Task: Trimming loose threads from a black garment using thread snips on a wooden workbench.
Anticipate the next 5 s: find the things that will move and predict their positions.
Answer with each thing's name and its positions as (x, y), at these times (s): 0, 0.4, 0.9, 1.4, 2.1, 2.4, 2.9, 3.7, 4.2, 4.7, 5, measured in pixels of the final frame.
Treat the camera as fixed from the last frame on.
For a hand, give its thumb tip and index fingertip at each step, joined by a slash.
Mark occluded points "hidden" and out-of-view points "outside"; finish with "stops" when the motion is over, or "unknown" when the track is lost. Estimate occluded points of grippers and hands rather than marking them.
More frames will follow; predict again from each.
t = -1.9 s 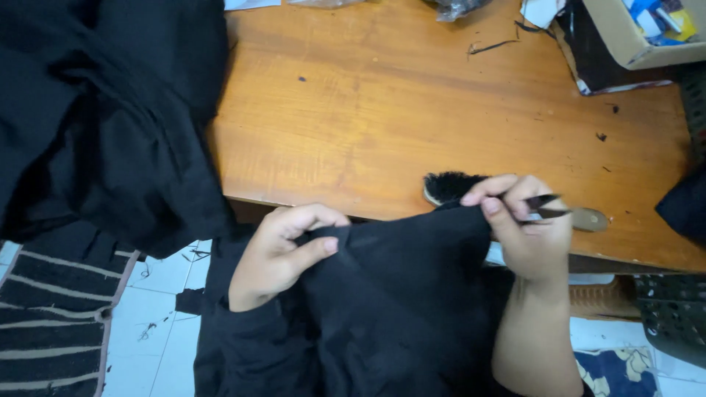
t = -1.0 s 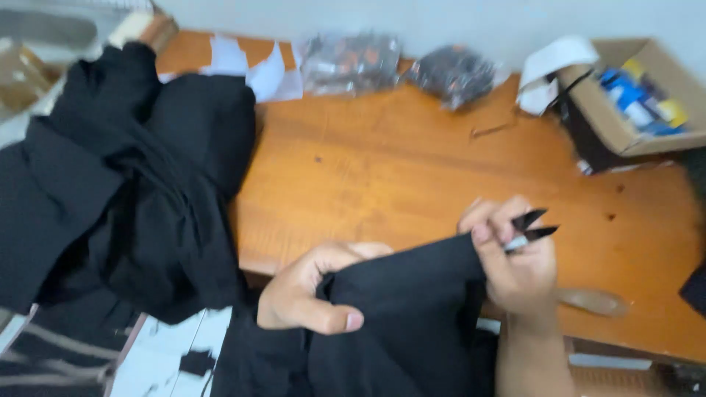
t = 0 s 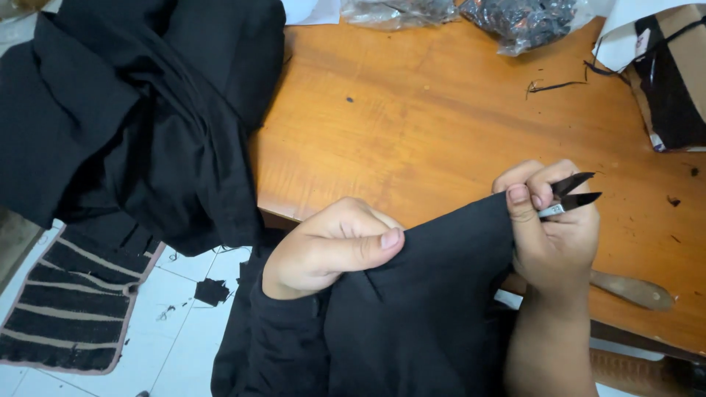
black garment: (419, 309) (409, 302) (381, 296) (365, 293) (385, 318) (411, 320) (429, 317) (451, 317) (474, 334) (475, 319) (475, 319)
thread snips: (561, 197) (571, 234) (575, 348) (382, 392) (539, 226) (536, 252) (608, 260) (594, 261) (563, 265) (624, 329) (570, 347)
left hand: (401, 235)/(346, 257) (395, 228)/(347, 268) (390, 189)/(357, 238) (385, 178)/(381, 221) (347, 247)/(335, 269) (337, 239)/(318, 249) (354, 234)/(326, 247) (449, 263)/(449, 274) (486, 299)/(485, 287) (466, 254)/(424, 274) (486, 255)/(434, 271)
right hand: (513, 185)/(539, 206) (530, 195)/(562, 243) (425, 341)/(467, 343) (379, 339)/(410, 349) (499, 220)/(521, 237) (485, 256)/(512, 268) (539, 253)/(574, 276) (529, 246)/(568, 276) (509, 246)/(545, 273) (518, 271)/(600, 323) (522, 260)/(564, 309)

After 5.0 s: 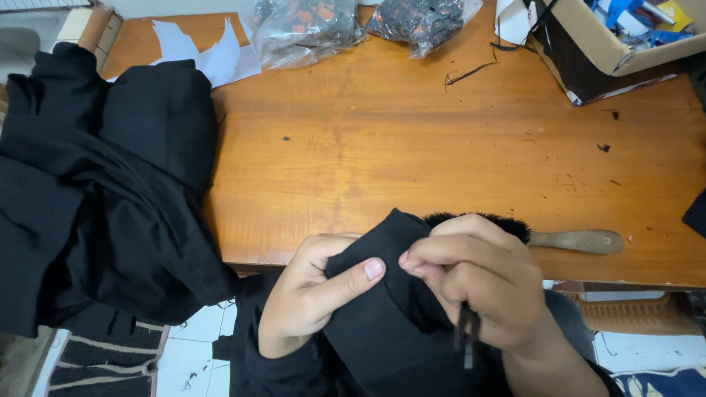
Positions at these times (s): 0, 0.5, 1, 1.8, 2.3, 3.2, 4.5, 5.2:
thread snips: (468, 329) (498, 245) (440, 276) (413, 280) (409, 276) (411, 266) (398, 283) (395, 274)
left hand: (385, 264)/(348, 290) (366, 251)/(340, 285) (373, 259)/(368, 280) (386, 258)/(352, 294) (389, 261)/(342, 295) (385, 256)/(358, 288) (371, 243)/(355, 236) (372, 236)/(359, 221)
right hand: (415, 260)/(459, 294) (459, 280)/(481, 248) (442, 279)/(403, 251) (412, 284)/(409, 262) (410, 276)/(406, 261) (420, 260)/(411, 255) (395, 289)/(383, 274) (395, 273)/(383, 268)

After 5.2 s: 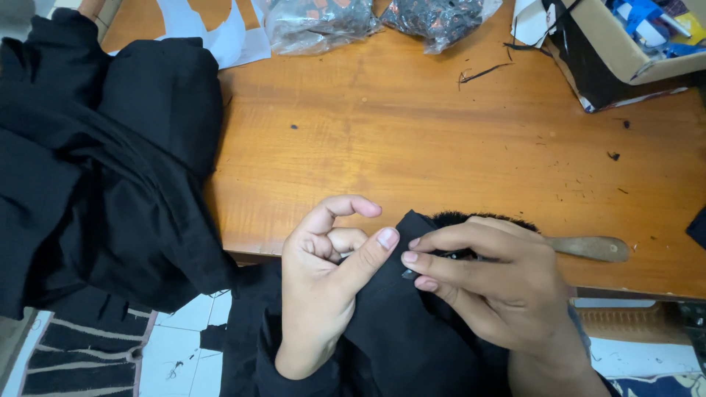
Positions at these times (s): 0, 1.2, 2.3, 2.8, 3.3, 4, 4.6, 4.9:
thread snips: (417, 272) (454, 248) (501, 252) (476, 239) (478, 232) (500, 256) (476, 250) (471, 247)
left hand: (392, 232)/(378, 216) (384, 255)/(406, 220) (333, 299)/(321, 311) (387, 305)/(367, 304) (382, 271)/(371, 262) (382, 277)/(335, 275) (405, 298)/(352, 282) (349, 300)/(317, 275)
right hand: (417, 272)/(405, 266) (417, 256)/(397, 226) (451, 251)/(453, 278) (436, 224)/(425, 254) (438, 216)/(429, 241) (440, 249)/(446, 247) (418, 261)/(422, 256) (440, 238)/(400, 244)

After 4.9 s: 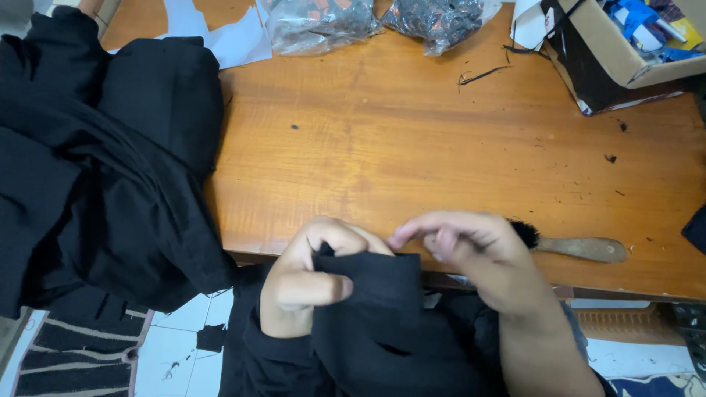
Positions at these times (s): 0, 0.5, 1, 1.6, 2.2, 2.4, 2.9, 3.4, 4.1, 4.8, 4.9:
black garment: (392, 331) (389, 330) (388, 331) (392, 331) (388, 325) (388, 320) (389, 320) (384, 319) (396, 324) (372, 313) (371, 313)
thread snips: (469, 243) (467, 250) (463, 252) (461, 241) (461, 265) (477, 248) (466, 305) (474, 315) (539, 247) (445, 301) (442, 301)
left hand: (349, 294)/(317, 270) (367, 275)/(373, 232) (381, 272)/(389, 257) (389, 277)/(400, 260) (386, 247)/(385, 235) (377, 230)/(384, 219) (368, 224)/(383, 218) (367, 221)/(380, 202) (396, 268)/(390, 225) (388, 245)/(361, 207) (391, 245)/(362, 202)
right hand: (438, 233)/(398, 240) (413, 256)/(409, 262) (415, 254)/(407, 264) (428, 230)/(417, 252) (401, 283)/(430, 278) (425, 243)/(430, 253) (406, 264)/(407, 258) (405, 293)/(412, 285) (540, 209)/(537, 144) (426, 273)/(428, 275) (424, 274)/(429, 280)

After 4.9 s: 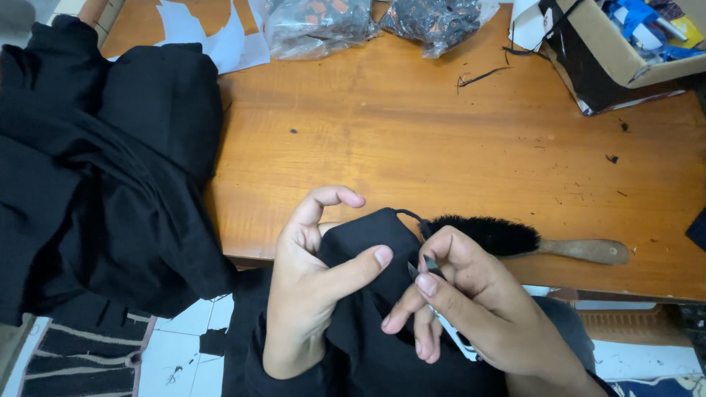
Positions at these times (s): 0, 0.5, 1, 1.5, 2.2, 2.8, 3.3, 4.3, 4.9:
black garment: (370, 320) (369, 321) (370, 321) (369, 321) (373, 322) (376, 320) (374, 321) (383, 334) (388, 333)
thread snips: (441, 307) (435, 304) (434, 304) (435, 304) (428, 288) (432, 284) (431, 282) (439, 294) (470, 277)
left hand: (389, 250)/(360, 207) (387, 246)/(367, 219) (387, 244)/(359, 226) (387, 246)/(358, 230) (385, 247)/(357, 232) (391, 247)/(362, 235) (390, 244)/(370, 226) (406, 264)/(397, 234) (401, 281)/(386, 253)
right hand: (423, 279)/(428, 285) (416, 282)/(432, 278) (415, 279)/(431, 278) (418, 279)/(431, 278) (417, 286)/(433, 282) (418, 276)/(437, 276) (419, 276)/(435, 275) (427, 269)/(442, 269) (470, 267)/(478, 270)

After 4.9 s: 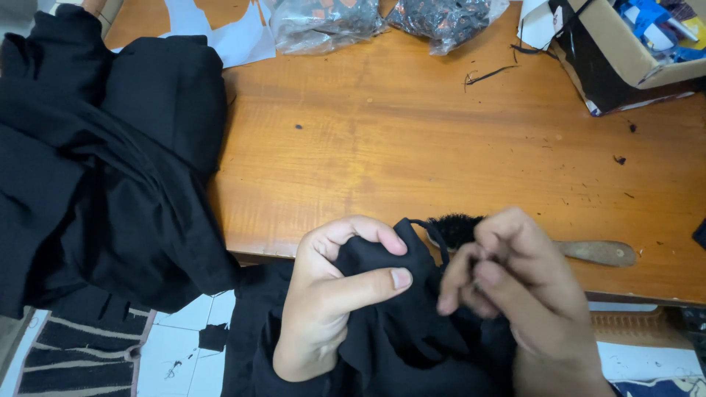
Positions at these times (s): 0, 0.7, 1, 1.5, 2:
black garment: (397, 331) (407, 330) (406, 331) (412, 329) (412, 329)
thread snips: (481, 276) (449, 280) (431, 281) (431, 271) (430, 268)
left hand: (410, 279)/(395, 250) (409, 252)/(391, 247) stops
right hand: (481, 265)/(489, 268) (446, 288)/(445, 251) (425, 287)/(431, 266) (431, 277)/(438, 267) (429, 271)/(438, 266)

